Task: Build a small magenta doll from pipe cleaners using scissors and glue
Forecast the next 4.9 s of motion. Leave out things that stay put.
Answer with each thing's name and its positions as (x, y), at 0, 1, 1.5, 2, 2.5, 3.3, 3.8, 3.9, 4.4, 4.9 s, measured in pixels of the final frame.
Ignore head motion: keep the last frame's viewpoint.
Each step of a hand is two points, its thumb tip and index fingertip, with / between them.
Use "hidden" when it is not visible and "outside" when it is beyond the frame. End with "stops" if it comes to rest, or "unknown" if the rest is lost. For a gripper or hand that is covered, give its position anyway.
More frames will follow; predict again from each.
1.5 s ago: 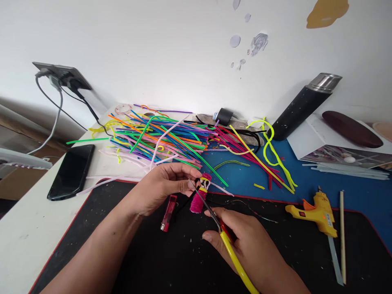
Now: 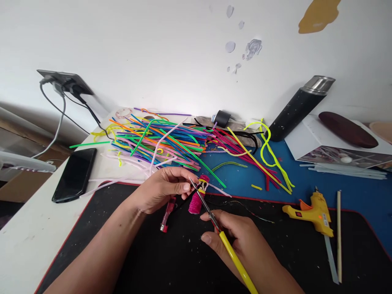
yellow and red scissors: (221, 234) (220, 235) (221, 234) (227, 224) (225, 225) (222, 231) (220, 234) (220, 235) (221, 235) (220, 230)
black pipe cleaner: (183, 203) (182, 202) (182, 203) (190, 190) (188, 191) (185, 196) (184, 199) (184, 199) (183, 200) (190, 196)
left hand: (195, 188)/(196, 183) (196, 188)/(197, 183) (196, 189)/(195, 183) (177, 196)/(183, 199) (179, 202)/(184, 204) (183, 203)/(177, 206) (181, 194)/(175, 204) (183, 193)/(173, 203) (184, 181)/(179, 191) (200, 204)/(188, 205)
right hand: (199, 233)/(199, 222) (198, 235)/(199, 224) (199, 233)/(199, 222) (207, 221)/(204, 212) (204, 223)/(202, 212) (199, 231)/(200, 220) (197, 234)/(200, 223) (198, 234)/(199, 222) (198, 234)/(199, 221) (200, 227)/(201, 216)

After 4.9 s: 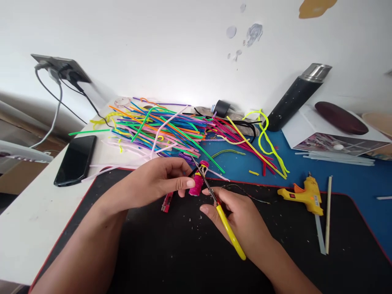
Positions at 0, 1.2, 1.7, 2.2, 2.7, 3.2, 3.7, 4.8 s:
left hand: (201, 179)/(189, 184) (196, 173)/(193, 188) (197, 174)/(194, 188) (197, 175)/(195, 188) (197, 176)/(194, 190) stops
right hand: (200, 205)/(201, 197) (189, 241)/(193, 195) (194, 214)/(198, 199) (199, 205)/(204, 210) (201, 202)/(205, 210) (202, 201)/(206, 211) (204, 201)/(209, 214) (202, 206)/(207, 214)

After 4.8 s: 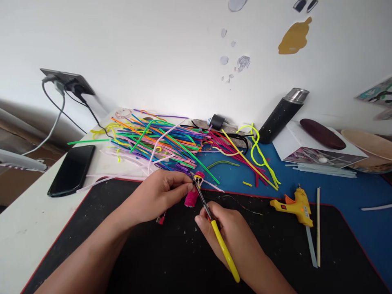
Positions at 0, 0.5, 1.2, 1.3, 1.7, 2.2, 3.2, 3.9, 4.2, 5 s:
yellow and red scissors: (214, 223) (215, 221) (231, 217) (225, 220) (222, 226) (219, 230) (213, 230) (217, 212) (217, 213) (224, 213)
black pipe cleaner: hidden hidden (182, 181) (180, 176) (175, 164) (178, 160) (179, 159) (180, 158) (181, 158) (170, 156)
left hand: (195, 186)/(191, 203) (196, 185)/(191, 202) (192, 178)/(187, 192) (182, 164)/(178, 176) (178, 165)/(174, 164) (182, 161)/(180, 159) (182, 159)/(182, 158) (182, 159)/(183, 154) (184, 159)/(185, 155) (186, 156)/(182, 158)
right hand: (198, 217)/(202, 225) (200, 211)/(207, 226) (211, 198)/(208, 215) (208, 202)/(206, 219) (204, 210)/(200, 227) (198, 217)/(195, 234) (193, 218)/(194, 232) (202, 198)/(200, 210) (202, 199)/(200, 211) (209, 195)/(205, 208)

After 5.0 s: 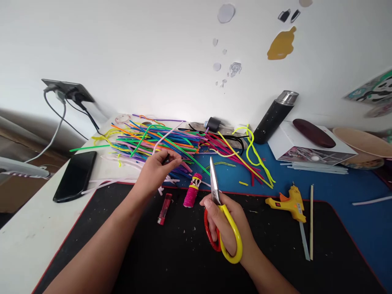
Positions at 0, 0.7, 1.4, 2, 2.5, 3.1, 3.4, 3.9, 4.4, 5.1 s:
yellow and red scissors: (219, 212) (224, 205) stops
black pipe cleaner: (168, 160) (189, 183) (192, 190) (193, 189) (200, 190) (197, 200) (197, 209) (191, 216) (197, 216) (205, 215)
left hand: (183, 159)/(179, 161) (212, 195)/(203, 193) (215, 199)/(205, 199) (206, 186)/(200, 197) (204, 186)/(200, 199) (211, 191)/(205, 194) (216, 197)/(208, 197) (216, 199)/(206, 203) (215, 203)/(205, 203) (213, 199)/(211, 199)
right hand: (204, 196)/(202, 208) (208, 191)/(207, 198) (207, 194)/(209, 202) (209, 192)/(210, 199) (209, 192)/(211, 200) (210, 193)/(211, 201) (209, 192)/(212, 200) (208, 193)/(210, 201) stops

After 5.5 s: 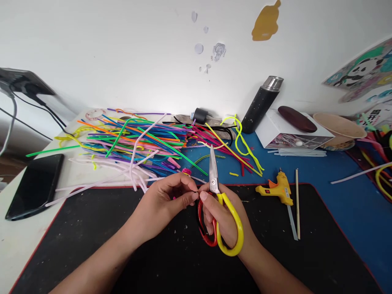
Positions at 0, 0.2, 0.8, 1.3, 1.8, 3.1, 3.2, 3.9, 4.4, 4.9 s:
yellow and red scissors: (217, 200) (216, 201) (213, 207) (215, 205) (216, 205) (222, 201) (221, 201) (212, 210) stops
black pipe cleaner: (197, 211) (197, 207) (195, 204) (199, 204) (199, 201) (206, 192) (205, 192) (194, 203) (194, 205) (194, 214)
left hand: (205, 194)/(197, 194) (202, 190)/(194, 191) (193, 189)/(185, 188) (181, 214)/(183, 220) (183, 214)/(185, 221) (186, 188)/(189, 190) (187, 188)/(190, 190) (188, 192)/(193, 192) (189, 195)/(191, 198) (185, 196)/(184, 202)
right hand: (199, 189)/(198, 195) (197, 189)/(197, 196) (189, 201)/(196, 204) (195, 194)/(199, 200) (194, 196)/(199, 201) (201, 189)/(206, 196) (200, 190)/(205, 197) (191, 204)/(196, 207) (190, 207)/(195, 210) (193, 205)/(197, 210)

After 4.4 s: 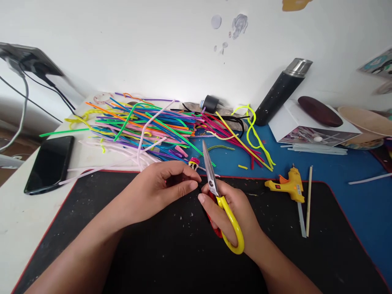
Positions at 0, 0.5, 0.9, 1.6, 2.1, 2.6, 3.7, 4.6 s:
yellow and red scissors: (219, 201) (221, 199) (219, 201) (240, 189) (239, 190) (238, 192) (234, 195) (231, 194)
black pipe cleaner: (203, 194) (202, 202) (200, 192) (211, 182) (214, 183) (214, 185) (208, 179) (210, 181)
tiny black pipe cleaner piece: (204, 203) (204, 203) (204, 203) (204, 203) hidden hidden (195, 185) (196, 181)
left hand: (198, 183)/(200, 187) (193, 185)/(192, 190) (194, 180)/(194, 186) (197, 187)/(198, 188) (204, 202)/(204, 206) (205, 197)/(205, 203) (198, 184)/(190, 175) (193, 182)/(196, 183)
right hand: (198, 195)/(202, 199) (201, 194)/(205, 199) (196, 197)/(200, 199) (220, 175)/(221, 186) (221, 176)/(221, 187) (218, 178)/(219, 190) (214, 178)/(216, 188) (212, 180)/(214, 188)

